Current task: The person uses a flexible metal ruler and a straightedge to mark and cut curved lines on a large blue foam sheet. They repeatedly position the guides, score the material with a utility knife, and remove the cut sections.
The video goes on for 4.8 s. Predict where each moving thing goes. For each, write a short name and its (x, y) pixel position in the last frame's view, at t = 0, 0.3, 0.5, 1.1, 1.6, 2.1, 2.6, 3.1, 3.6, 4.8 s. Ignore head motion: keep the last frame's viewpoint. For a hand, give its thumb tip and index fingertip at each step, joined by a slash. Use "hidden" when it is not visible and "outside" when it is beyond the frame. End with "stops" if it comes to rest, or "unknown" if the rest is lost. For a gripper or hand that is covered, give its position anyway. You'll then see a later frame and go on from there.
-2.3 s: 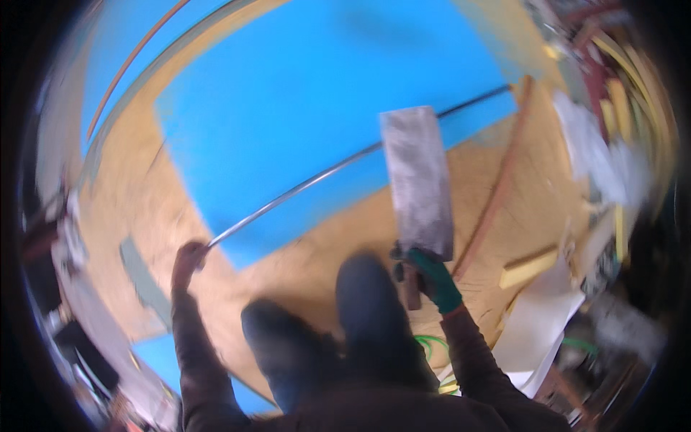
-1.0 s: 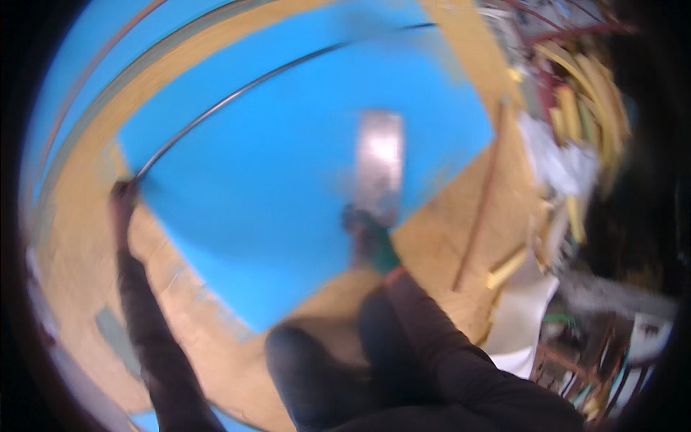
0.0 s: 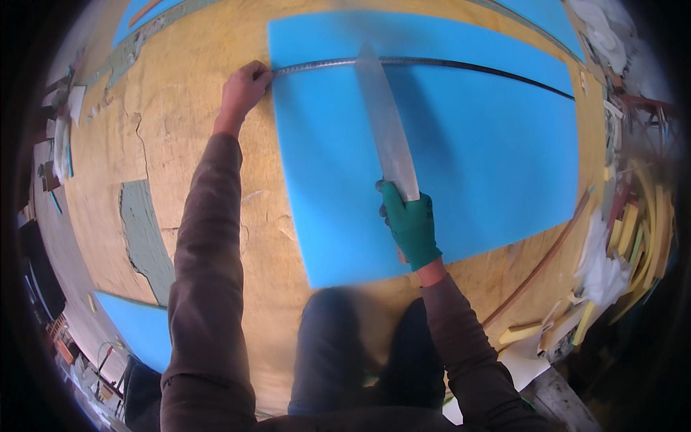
tape measure: (260, 76) (261, 76) (262, 76) (270, 70) (235, 226) (248, 309) hidden hidden hidden hidden
cleaver with wooden handle: (390, 140) (387, 140) (384, 140) (419, 175) (525, 262) (519, 265) stops
wooden straightedge: (548, 257) (548, 257) (548, 257) (548, 257) (548, 257) (539, 260) (506, 217) (355, 166) (359, 172) (363, 181)
left hand: (269, 74)/(266, 74) (270, 74)/(266, 74) (271, 72)/(266, 74) (281, 71)/(275, 73) (221, 215)/(223, 224) (223, 283)/(223, 280) (308, 220)/(306, 208) (344, 154)/(317, 131) (355, 159)/(328, 131) (353, 161)/(329, 136)
right hand: (387, 187)/(378, 190) (384, 189)/(377, 191) (381, 186)/(378, 189) (420, 237)/(416, 233) (508, 265)/(498, 261) (493, 299)/(499, 303) (467, 296)/(471, 287) (357, 287)/(383, 269) (355, 299)/(370, 282) (352, 300)/(368, 281)

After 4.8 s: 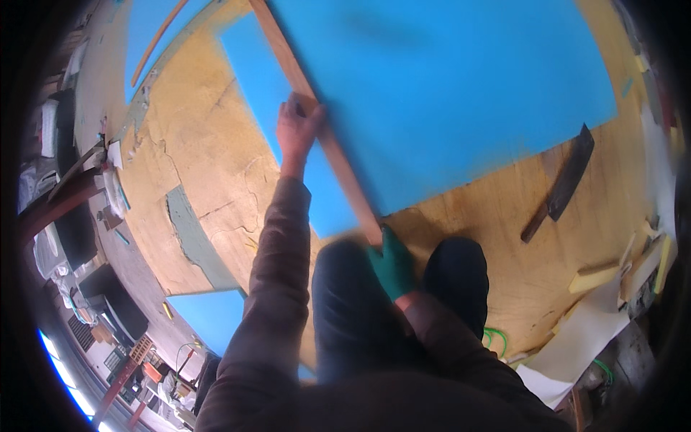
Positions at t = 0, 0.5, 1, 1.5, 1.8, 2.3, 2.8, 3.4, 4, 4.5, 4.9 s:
cleaver with wooden handle: (566, 181) (566, 183) (578, 191) (542, 127) (320, 48) (290, 32) (274, 5) (331, 105) (358, 163) (404, 243) (418, 224)
wooden straightedge: (315, 117) (320, 125) (319, 118) (304, 97) (305, 98) (310, 99) (311, 96) (318, 100) (324, 125) (327, 129) (320, 122)
left hand: (324, 108)/(300, 97) (323, 120)/(289, 82) (315, 140)/(296, 81) (325, 142)/(305, 80) (331, 139)/(307, 81) (333, 128)/(310, 82) (328, 115)/(311, 82) (335, 135)/(309, 78) (358, 187)/(337, 134) stops
right hand: (370, 248)/(383, 226) (535, 213)/(550, 211) (558, 228)/(557, 222) (525, 202)/(526, 201) (343, 96)/(349, 84) (307, 68)/(320, 62) (285, 28)/(299, 23) (351, 163)/(364, 146) (374, 206)/(385, 199) (411, 284)/(414, 282) (405, 295)/(396, 298)

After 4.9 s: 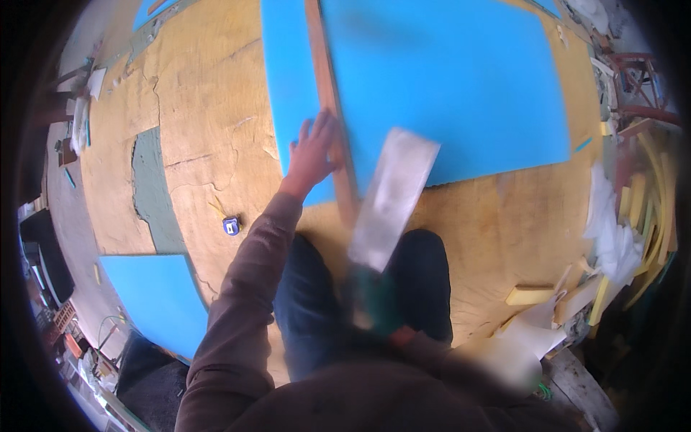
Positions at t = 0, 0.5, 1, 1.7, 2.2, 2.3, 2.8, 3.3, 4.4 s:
cleaver with wooden handle: (391, 207) (514, 224) (508, 231) stops
wooden straightedge: (328, 99) (330, 80) (330, 80) (330, 80) (330, 80) (330, 80) (330, 80) (330, 80) (351, 53)
large blue foam sheet: (437, 84) (437, 84) (437, 84) (446, 84) (480, 85) (476, 74) (118, 184) (128, 316) (143, 298)
narrow blue foam strip: (293, 92) (294, 91) (240, 86) (541, 304) (516, 329) stops
left hand: (335, 167)/(330, 118) (305, 138)/(279, 129) (256, 142)/(252, 135) (379, 139)/(349, 123) (433, 93)/(431, 92) (427, 48)/(422, 47) (112, 285)/(113, 273) (175, 309)/(178, 306) (246, 217)/(234, 213)
right hand: (364, 277)/(355, 279) (501, 232)/(493, 232) (343, 170)/(360, 150) (512, 327)/(507, 328) (501, 331)/(500, 344) (509, 310)/(511, 318) (484, 201)/(492, 195) (493, 204)/(499, 197) (391, 157)/(402, 147)

